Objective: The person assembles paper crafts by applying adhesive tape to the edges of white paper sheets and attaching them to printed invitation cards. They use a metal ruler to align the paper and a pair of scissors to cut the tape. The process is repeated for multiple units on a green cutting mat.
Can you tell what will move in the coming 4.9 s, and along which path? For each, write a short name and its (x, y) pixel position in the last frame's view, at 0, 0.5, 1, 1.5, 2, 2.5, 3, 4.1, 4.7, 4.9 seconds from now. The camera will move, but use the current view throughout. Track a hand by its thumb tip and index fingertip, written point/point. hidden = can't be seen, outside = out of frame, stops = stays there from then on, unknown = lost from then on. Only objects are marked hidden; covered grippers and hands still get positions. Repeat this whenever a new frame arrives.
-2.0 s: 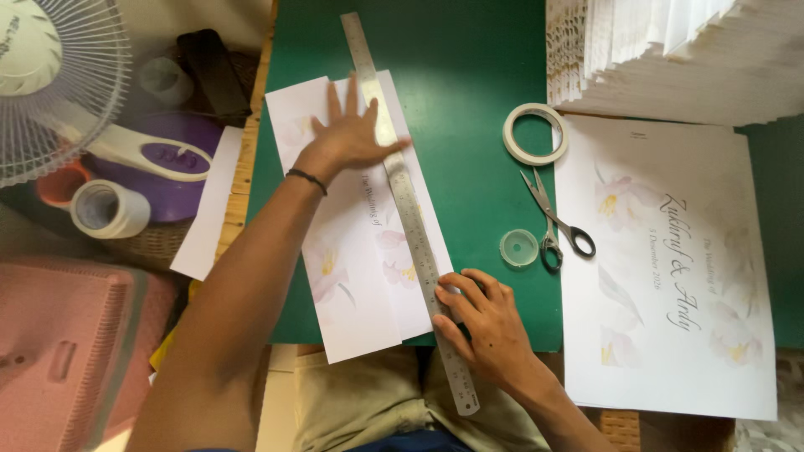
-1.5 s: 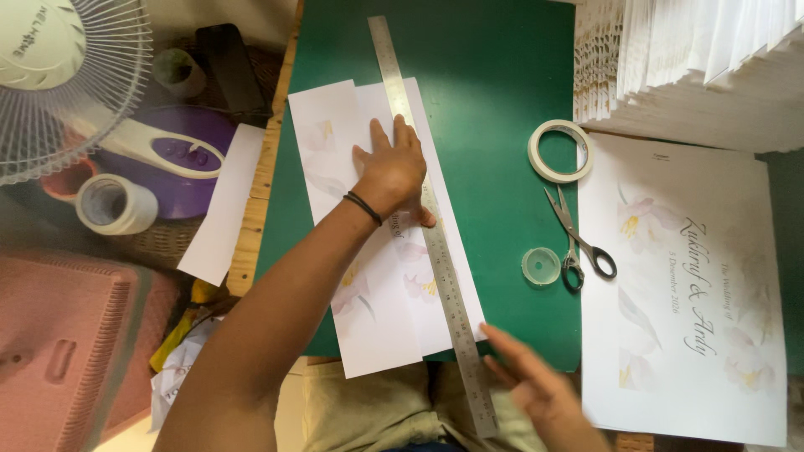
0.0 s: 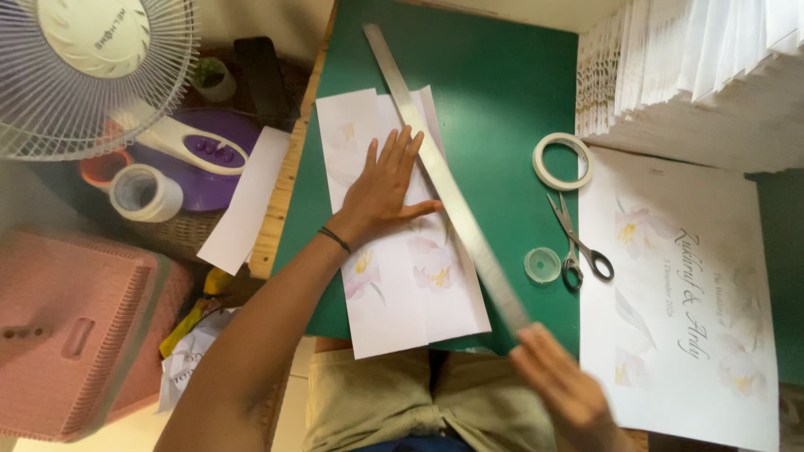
metal ruler: (442, 186) (451, 201) (436, 208) (431, 224) (438, 223) (460, 205) (516, 199) stops
folded floral invitation paper: (396, 232) (397, 236) (389, 233) (390, 212) (392, 218) (400, 227) (440, 267) outside stops
left hand: (442, 212)/(418, 137) (445, 232)/(451, 170) (447, 234)/(435, 157) (440, 250)/(417, 171) (442, 259)/(417, 164) (467, 255)/(443, 184) (446, 398)/(450, 325) (467, 298)/(460, 231) (461, 294)/(453, 234) (459, 292)/(452, 234)
right hand: (538, 377)/(522, 347) (491, 375)/(489, 321) (529, 290)/(533, 265) (433, 137)/(425, 138) (464, 245)/(464, 237) (482, 366)/(484, 353) (454, 390)/(454, 397) (596, 431)/(578, 407) (605, 438)/(582, 401) (609, 433)/(583, 393)

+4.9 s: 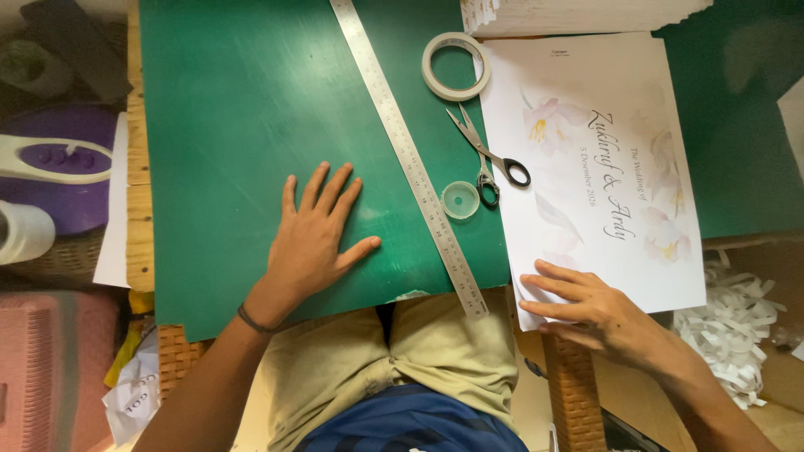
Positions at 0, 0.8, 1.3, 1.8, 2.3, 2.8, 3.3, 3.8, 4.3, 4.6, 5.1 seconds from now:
thin white tape roll: (456, 67) (456, 67) (454, 65) (452, 64) (380, 177) (420, 278) (426, 261) (437, 323) stops
pair of printed invitation sheets: (590, 176) (683, 247) (317, 255) (221, 276) (228, 289) (220, 265) (214, 271) stops
left hand: (378, 242)/(355, 182) (403, 247)/(387, 182) (163, 304)/(173, 273) (50, 325)/(69, 324) (25, 319)/(49, 319) (46, 255)/outside (407, 272)/(408, 256) (300, 87)/(298, 89) (306, 86)/(304, 87) (306, 82)/(291, 71) (305, 80)/(286, 71)
right hand: (550, 333)/(521, 304) (590, 296)/(592, 259) (422, 265)/(409, 249) (438, 95)/(446, 82) (397, 215)/(391, 201) (430, 321)/(425, 307) (436, 305)/(435, 282) (440, 312)/(435, 294) (445, 308)/(436, 295) (444, 309)/(432, 295) (437, 307)/(429, 296)

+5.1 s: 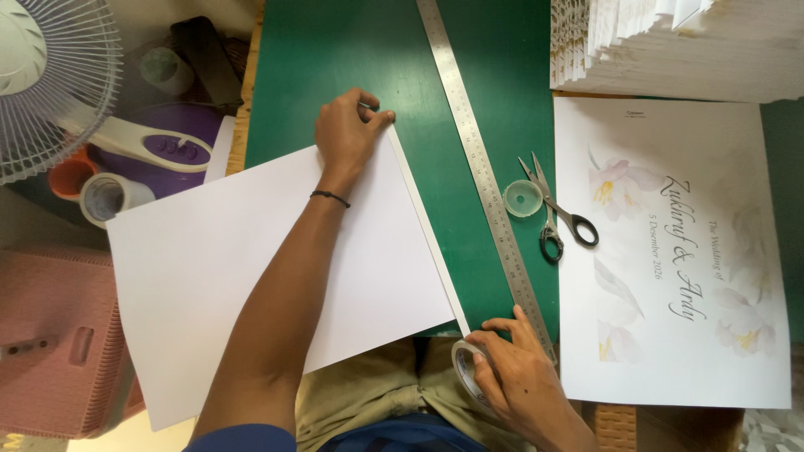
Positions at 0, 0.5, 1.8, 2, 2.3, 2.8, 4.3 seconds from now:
thin white tape roll: (472, 369) (470, 364) (478, 311) (478, 311) (485, 303) (477, 306) (459, 357)
black-handled scissors: (555, 210) (555, 210) (579, 267) (579, 226) (535, 272) (549, 272) (529, 206)
left hand: (391, 117)/(376, 107) (432, 257)/(450, 238) (457, 291)/(447, 301) (457, 287)/(449, 296) (459, 282)/(448, 299) (454, 285)/(445, 296) (416, 203)/(418, 205)
right hand: (476, 354)/(469, 340) (470, 359)/(465, 337) (599, 292)/(579, 257) (593, 260)/(587, 212) (564, 289)/(536, 255) (584, 279)/(555, 254) (450, 390)/(458, 339)

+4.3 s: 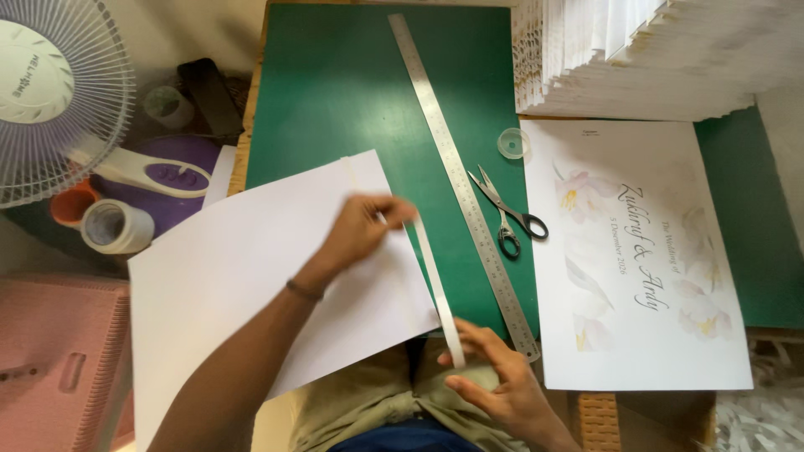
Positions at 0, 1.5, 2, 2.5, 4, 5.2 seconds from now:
thin white tape roll: (455, 348) (459, 376) (458, 375) (451, 360) (472, 319) (521, 141)
black-handled scissors: (506, 215) (506, 215) (506, 215) (506, 215) (493, 296) (470, 217)
left hand: (411, 213)/(413, 216) (383, 149)/(371, 141) (385, 147)/(370, 138) (428, 312)/(445, 285) (443, 303)/(427, 311) (434, 329)/(414, 271)
right hand: (447, 379)/(453, 332) (462, 364)/(452, 346) (459, 365)/(450, 346) (452, 364)/(445, 335) (535, 299)/(500, 276) (503, 172)/(492, 146)

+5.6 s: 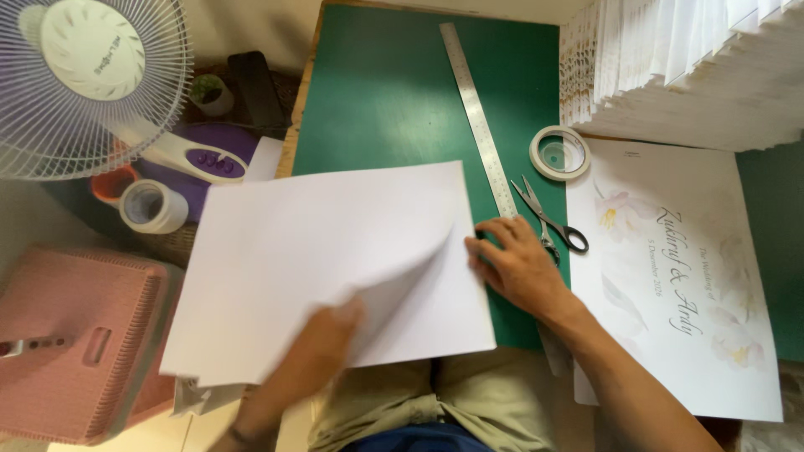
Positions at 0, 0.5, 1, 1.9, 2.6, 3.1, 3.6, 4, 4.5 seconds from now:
pair of printed invitation sheets: (333, 270) (341, 246) (405, 281) (486, 302) (409, 278) (420, 274) stops
left hand: (363, 339)/(365, 284) (211, 326)/(222, 327) (190, 320)/(197, 298) (255, 250)/(275, 255) (308, 134)/(309, 154) (326, 154)/(324, 163) (362, 154)/(358, 152) (352, 183)/(345, 158) (347, 190)/(319, 166)
right hand: (471, 264)/(469, 244) (462, 430)/(451, 434) (495, 259)/(491, 233) (789, 283)/(735, 260) (469, 138)/(492, 165) (394, 138)/(388, 134) (381, 157)/(373, 148) (403, 165)/(408, 158) (435, 178)/(435, 182)

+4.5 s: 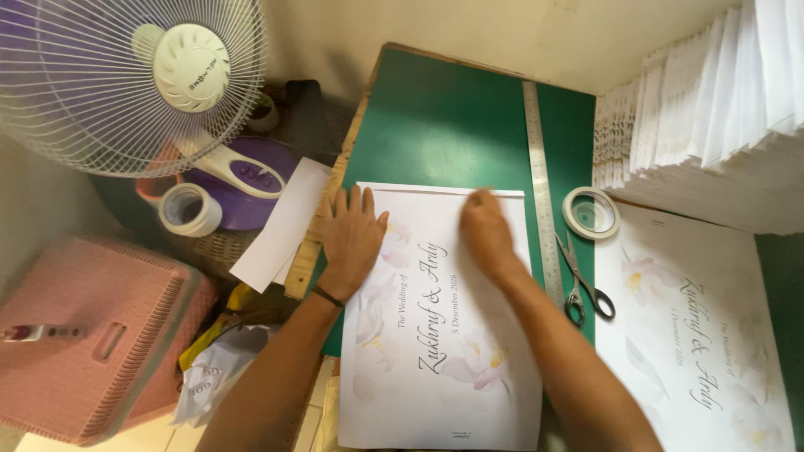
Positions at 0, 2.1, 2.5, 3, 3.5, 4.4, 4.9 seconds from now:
pair of printed invitation sheets: (441, 308) (441, 302) (440, 304) (439, 301) (441, 302) (441, 238) (435, 312)
left hand: (387, 216)/(364, 190) (395, 220)/(363, 191) (393, 215)/(362, 186) (394, 214)/(374, 173) (399, 215)/(369, 179) (365, 197)/(365, 187) (369, 212)/(363, 202)
right hand: (471, 215)/(470, 218) (745, 328)/(757, 319) (651, 284)/(670, 260) (399, 196)/(402, 183) (499, 196)/(506, 198) (453, 361)/(438, 344) (480, 181)/(502, 147)

